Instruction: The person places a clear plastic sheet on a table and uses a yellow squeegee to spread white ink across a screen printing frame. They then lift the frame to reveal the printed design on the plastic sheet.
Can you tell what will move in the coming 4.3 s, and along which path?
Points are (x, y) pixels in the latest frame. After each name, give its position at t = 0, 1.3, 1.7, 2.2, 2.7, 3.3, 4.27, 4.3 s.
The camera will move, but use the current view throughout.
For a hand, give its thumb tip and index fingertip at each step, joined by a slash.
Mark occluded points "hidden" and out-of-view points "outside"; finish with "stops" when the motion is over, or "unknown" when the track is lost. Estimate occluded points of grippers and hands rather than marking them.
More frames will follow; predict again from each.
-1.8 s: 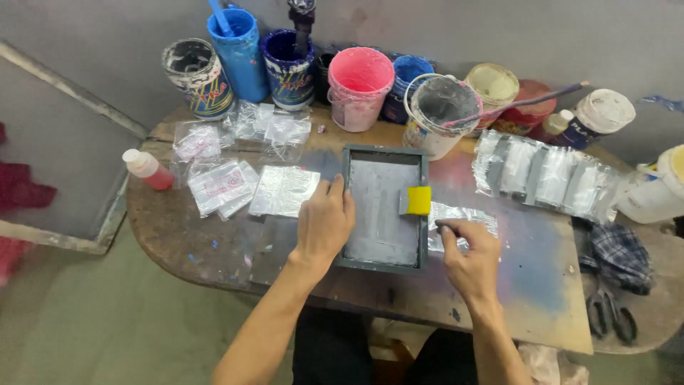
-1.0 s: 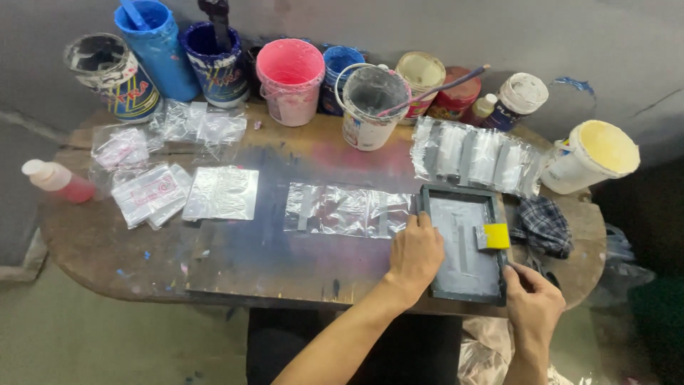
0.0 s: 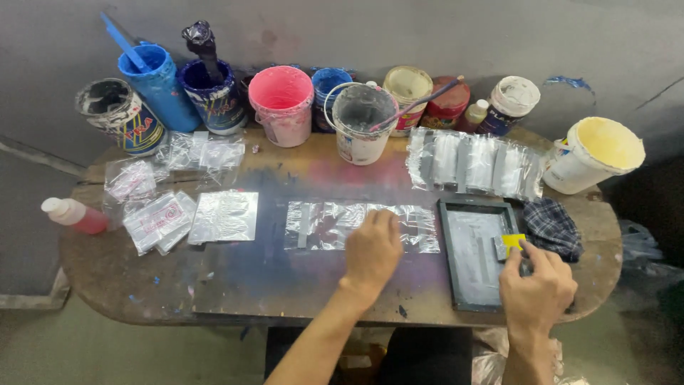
clear plastic sheet with grey stripes: (359, 225) (360, 222) (365, 206) (441, 170) (490, 160) (488, 162) (467, 160) (466, 160)
left hand: (394, 218)/(395, 222) (286, 204)/(287, 205) (289, 195)/(288, 187) (366, 163)/(360, 153) (427, 137)/(425, 131) (421, 133)/(420, 125) (414, 136)/(413, 128) (414, 135)/(413, 128)
right hand: (520, 252)/(523, 241) (435, 205)/(439, 199) (445, 194)/(442, 189) (527, 172)/(526, 173) (589, 152)/(579, 161) (571, 149)/(565, 157) (496, 151)/(490, 146) (496, 150)/(490, 146)

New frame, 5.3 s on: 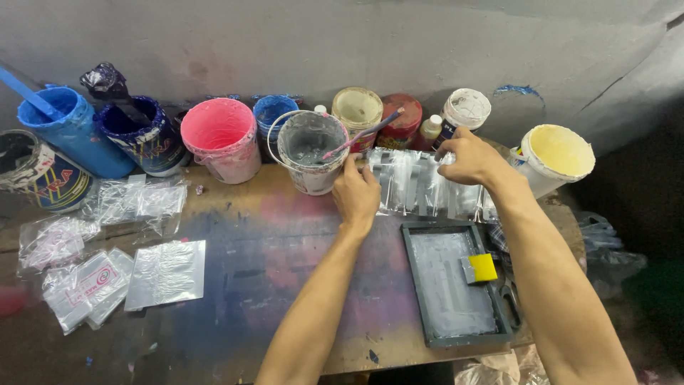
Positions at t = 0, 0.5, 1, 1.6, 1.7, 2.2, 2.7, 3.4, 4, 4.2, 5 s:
clear plastic sheet: (167, 274) (167, 274) (167, 274) (167, 274) (167, 274) (167, 274) (167, 274) (177, 268) (201, 261) (200, 260) (226, 264)
left hand: (365, 169)/(361, 157) (369, 168)/(360, 156) (375, 178)/(361, 157) (333, 229)/(330, 233) (309, 241)/(306, 249) (153, 297)/(157, 290) (161, 302)/(150, 295) (187, 293)/(184, 277) (206, 282)/(202, 273) (203, 281)/(194, 263) (205, 265)/(206, 248)
right hand: (441, 169)/(439, 159) (444, 165)/(445, 159) (443, 163)/(446, 150) (419, 197)/(423, 196) (389, 220)/(392, 216) (221, 278)/(221, 273) (182, 291)/(185, 281) (213, 268)/(208, 261) (233, 265)/(243, 266) (233, 267)/(241, 268) (260, 276)/(268, 279)

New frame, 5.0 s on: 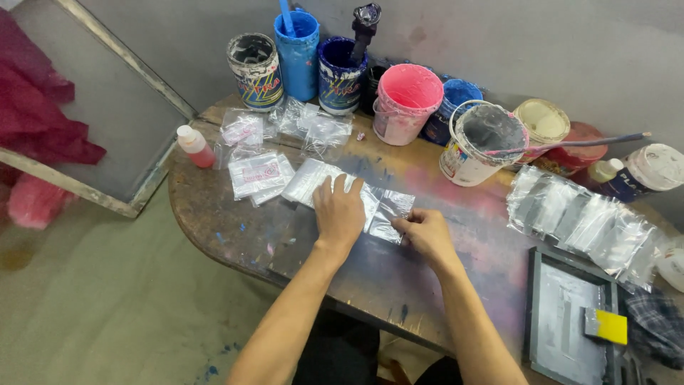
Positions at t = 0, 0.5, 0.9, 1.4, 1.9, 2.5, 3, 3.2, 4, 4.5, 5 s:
clear plastic sheet: (358, 203) (364, 204) (370, 212) (420, 241) (421, 240) (435, 252) (439, 248) (436, 249) stops
left hand: (352, 195)/(360, 181) (349, 190)/(355, 159) (334, 181)/(338, 156) (335, 179)/(340, 156) (382, 213)/(379, 207) (390, 218)/(378, 182) (374, 219)/(364, 185) (368, 219)/(354, 182) (434, 253)/(433, 225) (434, 258)/(432, 226) (429, 265)/(427, 232)
right hand: (394, 224)/(397, 230) (395, 225)/(398, 230) (423, 240)/(423, 243) (479, 278)/(488, 281) (489, 276)/(492, 275) (508, 280)/(502, 288) (508, 275)/(508, 293) (511, 278)/(508, 291) (453, 272)/(472, 254) (455, 276)/(480, 253) (459, 278)/(487, 255)

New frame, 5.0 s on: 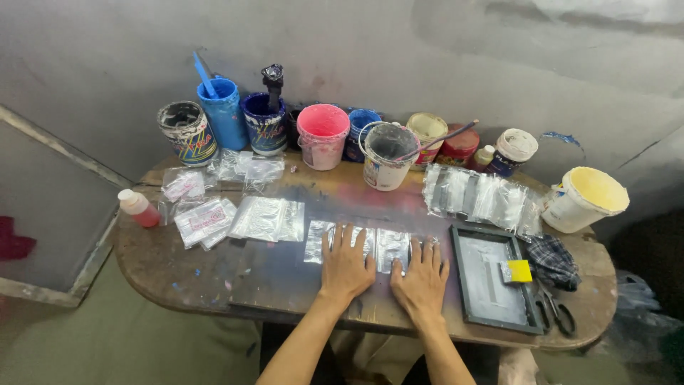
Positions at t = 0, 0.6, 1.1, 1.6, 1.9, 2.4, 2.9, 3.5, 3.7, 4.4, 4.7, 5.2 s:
dark screen printing frame: (494, 278) (494, 278) (494, 278) (494, 278) (494, 278) (494, 278) (494, 278) (494, 278) (494, 278) (494, 280) (496, 284) (442, 255)
clear plastic sheet: (375, 247) (379, 266) (377, 265) (378, 244) (380, 226) (394, 203) (406, 198) (380, 199) (372, 196) (390, 194) (392, 192) (372, 184)
left hand: (370, 256)/(364, 230) (370, 263)/(364, 236) (371, 262)/(364, 237) (370, 255)/(364, 230) (372, 248)/(364, 224) (376, 243)/(371, 217) (380, 240)/(374, 216) (381, 241)/(368, 216) (380, 240)/(368, 220) (422, 244)/(420, 232) (429, 245)/(426, 234) (415, 241)/(407, 226)
right hand: (397, 261)/(415, 237) (395, 265)/(410, 242) (397, 266)/(412, 243) (398, 260)/(413, 237) (399, 256)/(413, 232) (400, 258)/(417, 231) (400, 261)/(419, 235) (402, 254)/(422, 229) (409, 252)/(425, 227) (531, 298)/(539, 300) (533, 302)/(538, 301) (477, 280)/(484, 279)

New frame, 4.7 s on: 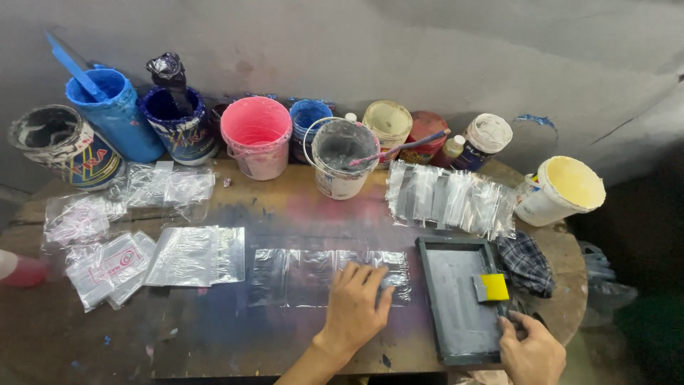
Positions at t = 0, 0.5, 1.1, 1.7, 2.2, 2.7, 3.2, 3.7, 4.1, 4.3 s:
dark screen printing frame: (466, 301) (407, 288) (391, 276) (389, 275) stops
clear plastic sheet: (330, 277) (302, 278) stops
left hand: (391, 287)/(387, 271) (374, 283)/(364, 261) (358, 270)/(350, 252) (356, 270)/(349, 251) (355, 273)/(348, 255) (355, 271)/(347, 253) (355, 271)/(346, 253) (351, 276)/(343, 259) (359, 282)/(348, 251) (361, 286)/(352, 252)
right hand: (505, 321)/(510, 317) (446, 308)/(454, 303) (428, 295)/(433, 290) (426, 295)/(430, 290) (425, 297)/(429, 292) (427, 292)/(430, 286) (425, 292)/(429, 287) (429, 290)/(432, 282) (428, 279)/(434, 268) (428, 269)/(433, 263)

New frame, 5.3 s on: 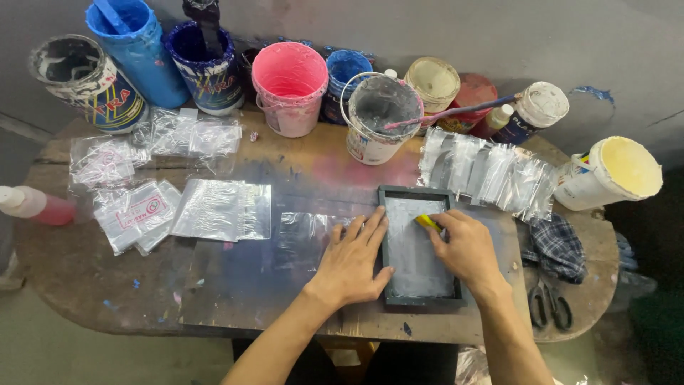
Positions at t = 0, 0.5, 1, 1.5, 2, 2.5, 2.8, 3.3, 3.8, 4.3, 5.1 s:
yellow squeegee: (426, 222) (421, 241) (432, 242) (411, 206) (414, 261) (425, 250) (415, 256) (431, 255) (404, 204) (406, 266) (418, 253)
right hand: (427, 228)/(428, 221) (426, 245)/(421, 244) (443, 249)/(440, 239) (421, 208)/(416, 208) (438, 262)/(417, 259) (438, 257)/(434, 247) (437, 260)/(415, 255) (444, 264)/(440, 253) (416, 207)/(410, 206) (421, 267)/(410, 268) (439, 255)/(421, 252)

